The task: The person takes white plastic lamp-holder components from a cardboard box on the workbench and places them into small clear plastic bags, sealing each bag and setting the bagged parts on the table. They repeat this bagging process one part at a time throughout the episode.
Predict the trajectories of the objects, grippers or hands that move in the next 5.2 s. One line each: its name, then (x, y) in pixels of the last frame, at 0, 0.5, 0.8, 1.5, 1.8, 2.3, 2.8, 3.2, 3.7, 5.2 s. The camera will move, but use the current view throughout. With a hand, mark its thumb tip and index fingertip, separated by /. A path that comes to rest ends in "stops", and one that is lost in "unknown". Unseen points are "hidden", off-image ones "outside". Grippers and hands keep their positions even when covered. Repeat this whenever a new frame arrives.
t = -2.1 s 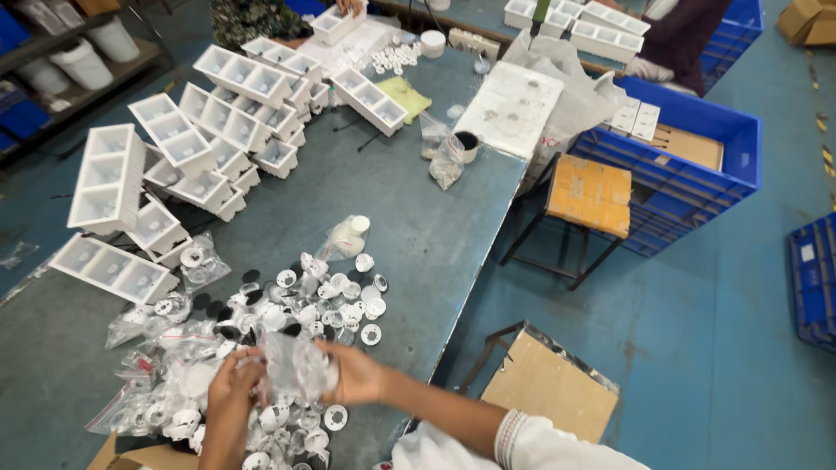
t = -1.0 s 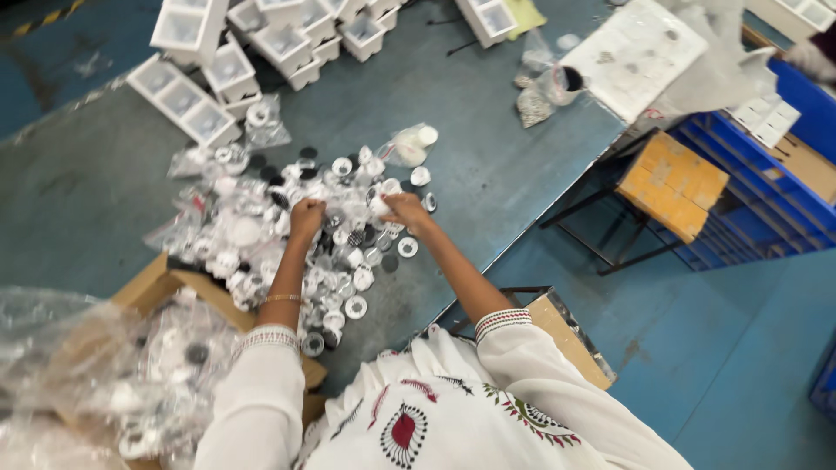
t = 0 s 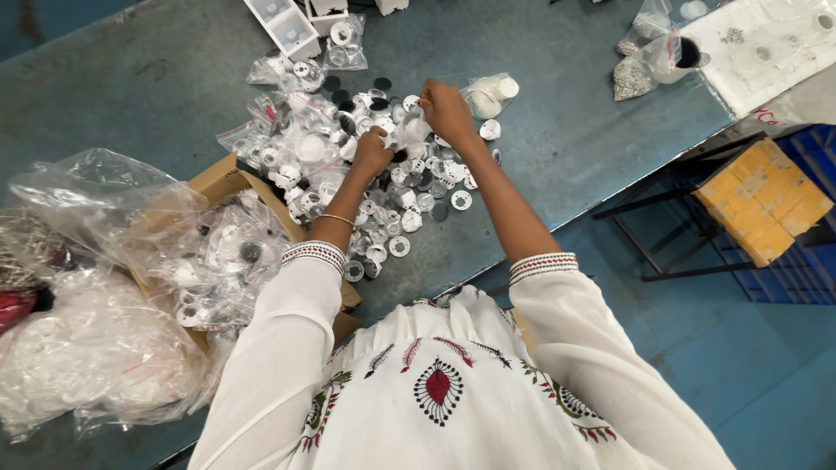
small clear zip bag of lamp-holder parts: (410, 131) (411, 120) (412, 116) (414, 86) (388, 153) (307, 233) hidden hidden hidden hidden
small clear zip bag: hidden hidden hidden (302, 118) (302, 118) (295, 123) (307, 130) (298, 224) (245, 297) (228, 324)
left hand: (403, 143)/(395, 116) (395, 141)/(396, 130) (382, 147)/(383, 138) (403, 131)/(400, 129) (386, 143)/(379, 124) (304, 215)/(314, 219) (304, 231)/(300, 207) (294, 233)/(287, 232) (259, 294)/(261, 292) (244, 317)/(254, 320)
right hand: (402, 84)/(411, 82) (397, 74)/(403, 70) (406, 72)/(410, 68) (453, 80)/(454, 81) (405, 181)/(402, 181) (301, 156)/(275, 119) (314, 120)/(317, 112) (309, 214)/(311, 206) (262, 279)/(267, 282) (230, 303)/(238, 313)

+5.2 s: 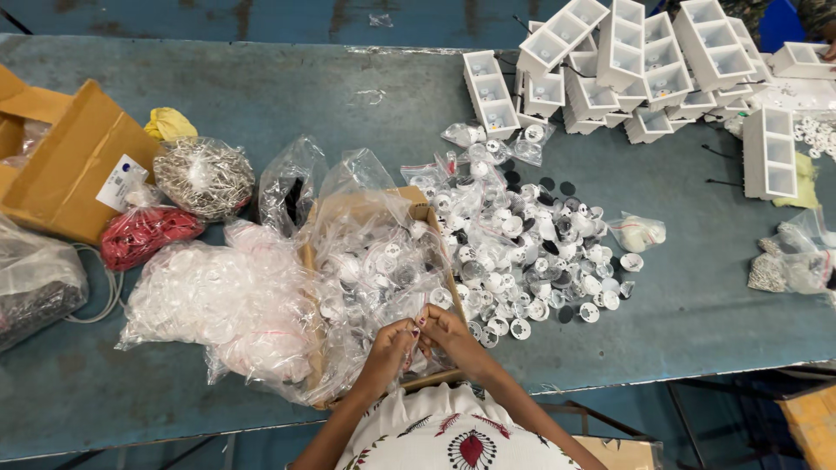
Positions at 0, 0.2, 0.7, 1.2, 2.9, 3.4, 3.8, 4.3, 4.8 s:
small clear zip bag: (413, 339) (418, 330) (417, 320) (412, 333) (417, 313) (435, 324) (442, 330) (412, 335) (381, 321)
left hand: (409, 336)/(415, 343) (411, 326)/(411, 338) (421, 318)/(424, 320) (417, 328)/(418, 330) (428, 314)/(424, 306) (443, 326)/(440, 318) (451, 329)/(450, 321) (419, 332)/(419, 324) (389, 318)/(391, 310)
right hand: (419, 320)/(417, 332) (428, 316)/(428, 326) (426, 307)/(423, 313) (418, 314)/(417, 328) unknown

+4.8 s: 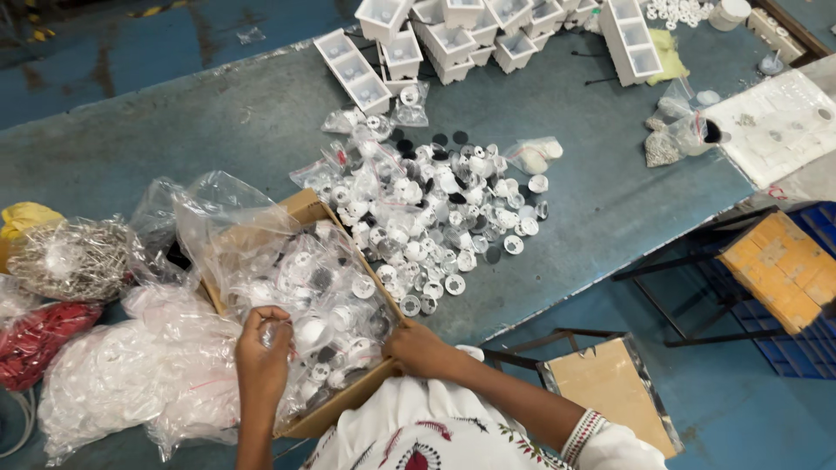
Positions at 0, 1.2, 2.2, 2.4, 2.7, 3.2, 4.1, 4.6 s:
small clear zip bag with white part: hidden (340, 265) (366, 201) (366, 201) (371, 203) (362, 192) (363, 196) (353, 192)
left hand: (287, 327)/(287, 319) (311, 251)/(312, 246) (352, 218)/(345, 209) (353, 218)/(346, 208) (354, 221)/(345, 210) (355, 219)/(345, 205) (357, 225)/(351, 203) (354, 227)/(338, 185)
right hand: (397, 368)/(392, 360) (350, 243)/(329, 263) (397, 200)/(396, 201) (393, 201)/(395, 203) (399, 207)/(400, 211) (375, 201)/(376, 204) (372, 194)/(377, 198) (357, 186)/(366, 187)

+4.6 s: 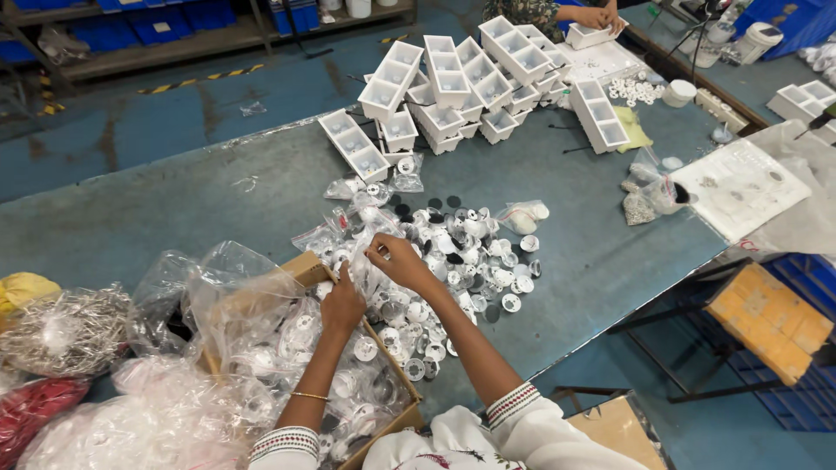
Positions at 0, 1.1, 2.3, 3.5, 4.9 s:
small clear zip bag with white part: (359, 258) (389, 277) (306, 392) (345, 343) (313, 414)
left hand: (359, 291)/(343, 252) (362, 284)/(366, 274) (287, 373)/(288, 369) (249, 413)/(213, 396) (320, 421)/(324, 421)
right hand: (364, 253)/(372, 253) (418, 267)/(410, 264) (313, 419)/(296, 392) (364, 326)/(361, 318) (320, 405)/(325, 411)

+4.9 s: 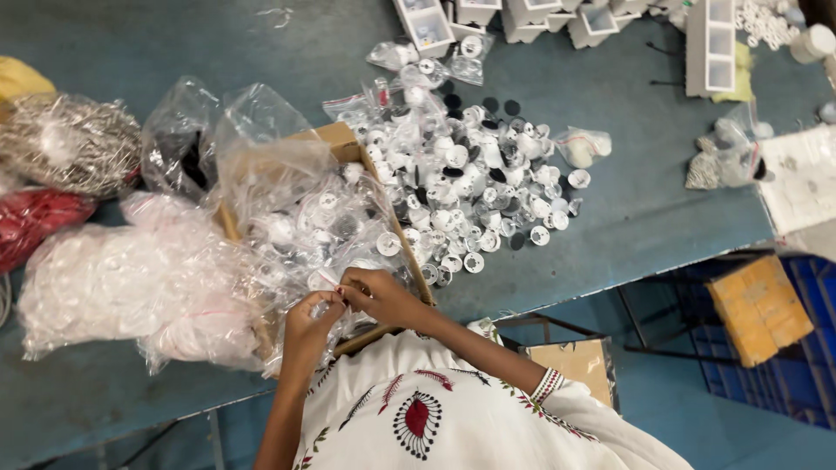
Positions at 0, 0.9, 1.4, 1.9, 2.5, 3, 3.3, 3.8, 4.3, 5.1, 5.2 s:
small clear zip bag with white part: (333, 298) (329, 302) (326, 314) (343, 302) (305, 271) (314, 290) (334, 283) hidden hidden hidden hidden
small clear zip bag with round parts: hidden hidden hidden hidden hidden (356, 275) (373, 275) (446, 240) (451, 176) (444, 162) (446, 160)
left hand: (339, 305)/(343, 306) (322, 301)/(332, 301) (311, 307)/(327, 305) (334, 297)/(340, 301) (326, 269)/(311, 282) (343, 287)/(328, 299) (351, 293)/(348, 286) (448, 218)/(455, 217) (406, 187)/(403, 170) (392, 211)/(397, 206) (386, 217)/(391, 214)
right hand: (342, 291)/(345, 297) (341, 295)/(345, 306) (347, 300)/(339, 313) (363, 297)/(367, 314) outside (368, 293)/(364, 268) (404, 297)/(386, 275) (452, 214)/(431, 211) (483, 165)/(468, 171) (466, 157)/(459, 143) (469, 157)/(462, 146)

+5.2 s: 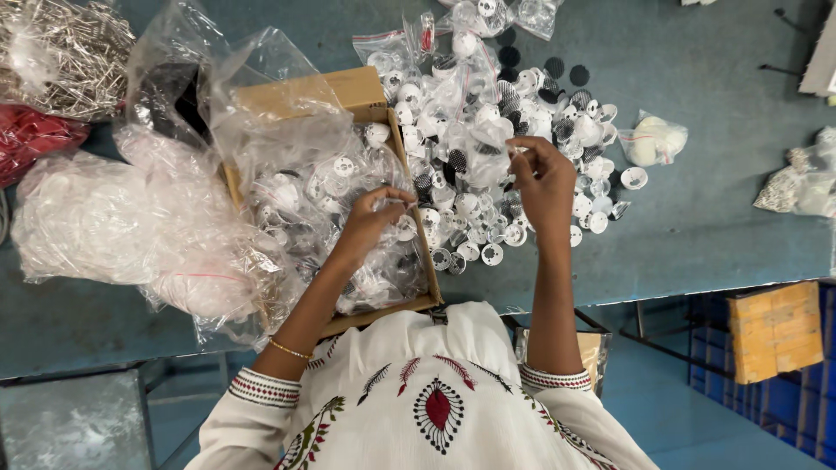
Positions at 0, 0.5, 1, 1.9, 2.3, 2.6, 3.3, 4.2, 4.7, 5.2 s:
small clear zip bag with round parts: (486, 157) (486, 189) (465, 161) (447, 86) (469, 129) (389, 246) (346, 272) (327, 280) (345, 264) (388, 238)
left hand: (404, 208)/(411, 204) (395, 254)/(405, 253) (405, 232)/(416, 227) (339, 246)/(351, 231) (350, 246)/(354, 240) (403, 293)/(386, 279) (346, 296)/(342, 265) (326, 285)/(325, 272) (342, 273)/(341, 274) (380, 269)/(363, 252)
right hand: (515, 159)/(510, 144) (541, 185)/(533, 181) (502, 193)/(507, 193) (444, 78)/(470, 68) (487, 118)/(481, 124) (386, 234)/(395, 254) (348, 265)/(348, 267) (342, 285)/(344, 281) (363, 272)/(367, 282) (413, 247)/(395, 238)

